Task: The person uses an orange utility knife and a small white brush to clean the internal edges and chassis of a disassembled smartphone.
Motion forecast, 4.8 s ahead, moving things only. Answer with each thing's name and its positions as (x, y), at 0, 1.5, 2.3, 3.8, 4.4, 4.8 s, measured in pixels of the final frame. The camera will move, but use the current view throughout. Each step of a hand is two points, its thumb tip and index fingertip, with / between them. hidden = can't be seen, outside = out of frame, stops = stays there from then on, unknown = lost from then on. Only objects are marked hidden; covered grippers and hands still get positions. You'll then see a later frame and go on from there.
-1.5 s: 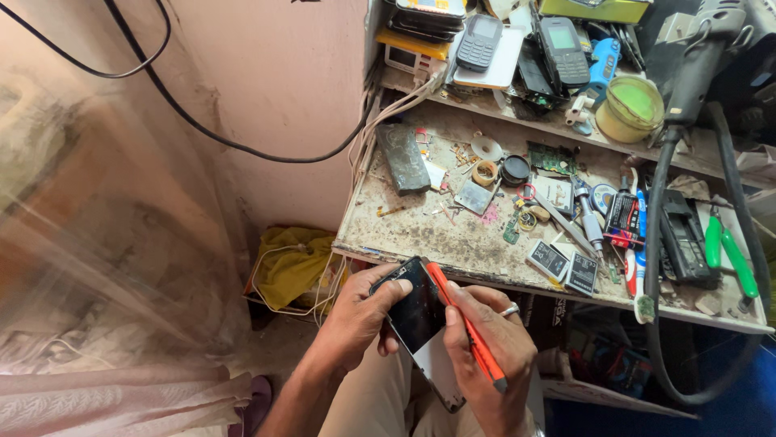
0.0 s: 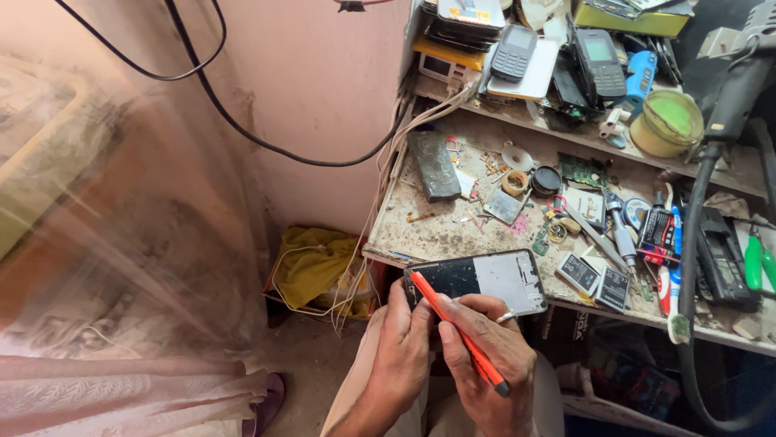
orange utility knife: (460, 333) (526, 325) (471, 329) (477, 327) (504, 334) (590, 338)
right hand: (444, 322)/(445, 294) (516, 311)/(525, 288) (461, 313)/(464, 291) (467, 311)/(468, 290) (502, 318)/(506, 295) (585, 322)/(586, 302)

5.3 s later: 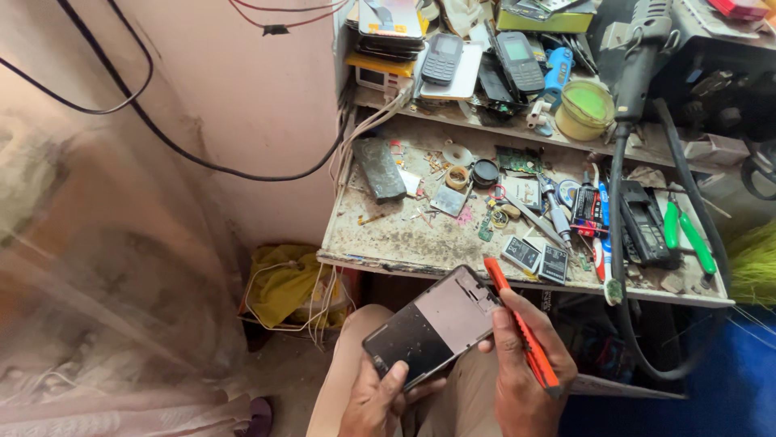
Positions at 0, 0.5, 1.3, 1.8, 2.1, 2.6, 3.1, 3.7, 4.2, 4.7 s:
disassembled smartphone chassis: (432, 328) (450, 332) (441, 342) (434, 346) (435, 348) (407, 354) (417, 346) stops
orange utility knife: (523, 324) (507, 316) (470, 345) (480, 342) (473, 338) (499, 338) (486, 349) (458, 335) (447, 340) (454, 336)
left hand: (400, 364)/(396, 326) (439, 344)/(443, 302) (427, 311)/(425, 277) (371, 288)/(421, 271) (371, 289)/(423, 272) (354, 294)/(407, 272) (356, 286)/(412, 264) stops
right hand: (499, 316)/(505, 293) (485, 310)/(483, 291) (469, 341)/(465, 314) (473, 334)/(473, 308) (466, 328)/(469, 302) (483, 336)/(491, 311) (492, 345)/(484, 317) (451, 327)/(457, 300) (441, 330)/(446, 304) (447, 326)/(454, 301)

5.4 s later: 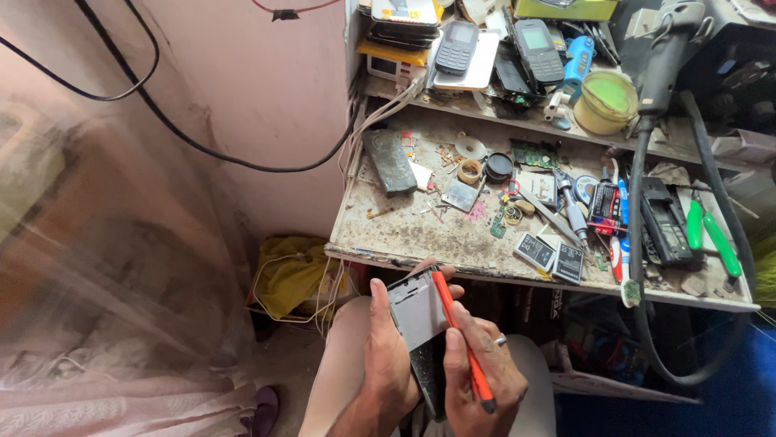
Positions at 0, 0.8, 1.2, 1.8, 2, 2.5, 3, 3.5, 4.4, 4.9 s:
orange utility knife: (463, 340) (458, 341) (460, 339) (416, 364) (421, 362) (466, 341) (460, 341) (451, 347) (451, 334) (448, 334)
left hand: (370, 282)/(431, 262) (368, 282)/(433, 264) (368, 282)/(434, 263) (364, 278)/(434, 261) (361, 278)/(435, 260) (368, 278)/(436, 263) (369, 277)/(434, 264) (371, 275)/(439, 262) (369, 262)/(446, 263) (371, 257)/(448, 257)
right hand: (454, 330)/(461, 305) (446, 335)/(451, 308) (449, 333)/(452, 306) (406, 359)/(411, 330) (417, 352)/(421, 324) (452, 333)/(455, 306) (448, 333)/(454, 305) (440, 336)/(446, 312) (443, 329)/(441, 302) (436, 324)/(438, 299)

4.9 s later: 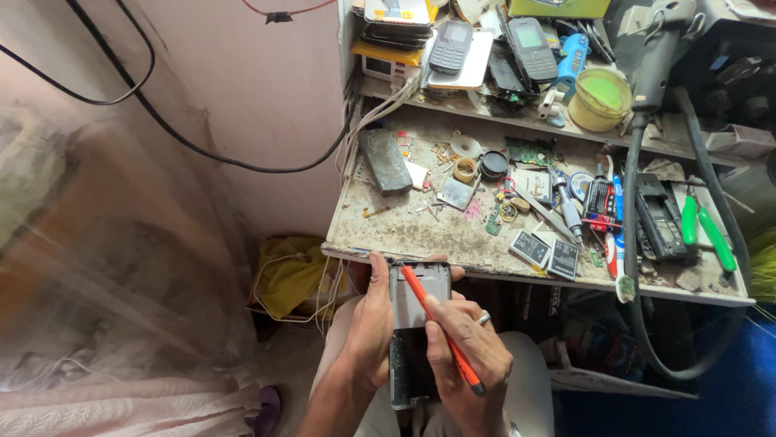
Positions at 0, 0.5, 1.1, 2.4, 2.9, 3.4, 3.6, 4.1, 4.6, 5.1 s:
orange utility knife: (443, 330) (446, 323) (445, 325) (445, 327) (436, 333) (442, 334) (429, 334) (447, 324) (448, 324) (461, 327)
left hand: (367, 255)/(443, 254) (372, 252)/(445, 260) (372, 252)/(446, 260) (379, 251)/(448, 260) (379, 253)/(443, 261) (378, 251)/(443, 257) (381, 252)/(445, 260) (385, 251)/(450, 262) stops
right hand: (431, 320)/(433, 296) (435, 318)/(434, 293) (436, 316)/(438, 292) (438, 318)/(439, 293) (430, 323)/(433, 299) (435, 323)/(440, 297) (422, 326)/(426, 300) (434, 318)/(437, 292) (436, 324)/(432, 298) (453, 318)/(455, 295)

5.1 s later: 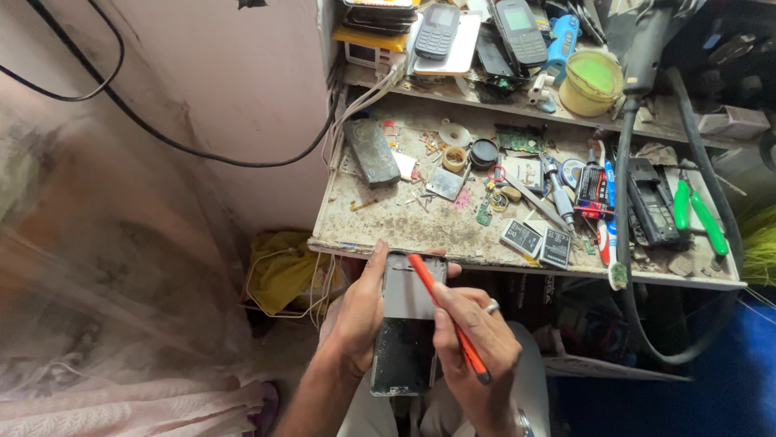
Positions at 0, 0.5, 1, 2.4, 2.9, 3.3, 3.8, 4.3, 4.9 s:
orange utility knife: (450, 318) (451, 329) (432, 330) (443, 329) (434, 317) (444, 317) (444, 325) (475, 338) (494, 321)
left hand: (377, 246)/(440, 253) (375, 250)/(437, 258) (374, 252)/(435, 254) (374, 247)/(438, 253) (376, 246)/(439, 254) (376, 247)/(439, 255) (374, 246)/(443, 263) (375, 252)/(439, 256) (356, 286)/(395, 257)
right hand: (442, 309)/(443, 286) (446, 316)/(448, 293) (432, 318)/(436, 295) (433, 318)/(437, 293) (422, 317)/(421, 290) (441, 307)/(441, 284) (442, 312)/(444, 287) (474, 328)/(479, 302) (478, 315)/(490, 289)

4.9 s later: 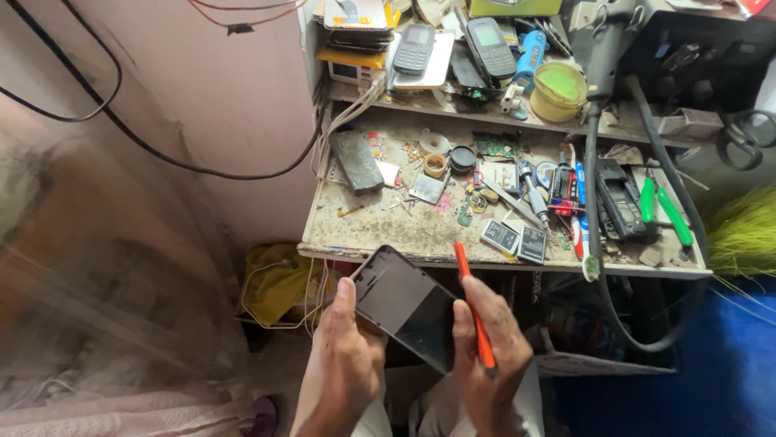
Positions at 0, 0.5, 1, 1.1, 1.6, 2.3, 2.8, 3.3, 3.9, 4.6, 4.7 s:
disassembled smartphone chassis: (409, 308) (415, 281) (421, 278) (420, 278) (421, 280) (423, 283) (416, 274) (417, 274) (416, 273) (423, 275) (422, 273)
orange utility knife: (475, 308) (430, 314) (396, 312) (396, 311) (401, 311) (413, 310) (491, 285) (484, 282) (430, 298) (397, 314) (435, 312)
left hand: (346, 280)/(382, 254) (362, 283)/(380, 272) (368, 285)/(381, 270) (369, 284)/(381, 270) (368, 281)/(384, 274) (375, 280)/(386, 268) (374, 280)/(381, 263) (374, 279)/(381, 261) (373, 275)/(380, 260) (377, 277)/(386, 264) (376, 277)/(386, 263)
right hand: (460, 304)/(471, 279) (425, 305)/(425, 280) (386, 306)/(385, 283) (386, 305)/(385, 283) (395, 301)/(393, 283) (404, 303)/(404, 284) (482, 275)/(488, 256) (476, 272)/(482, 254) (423, 287)/(425, 265) (391, 305)/(393, 283) (428, 299)/(432, 277)

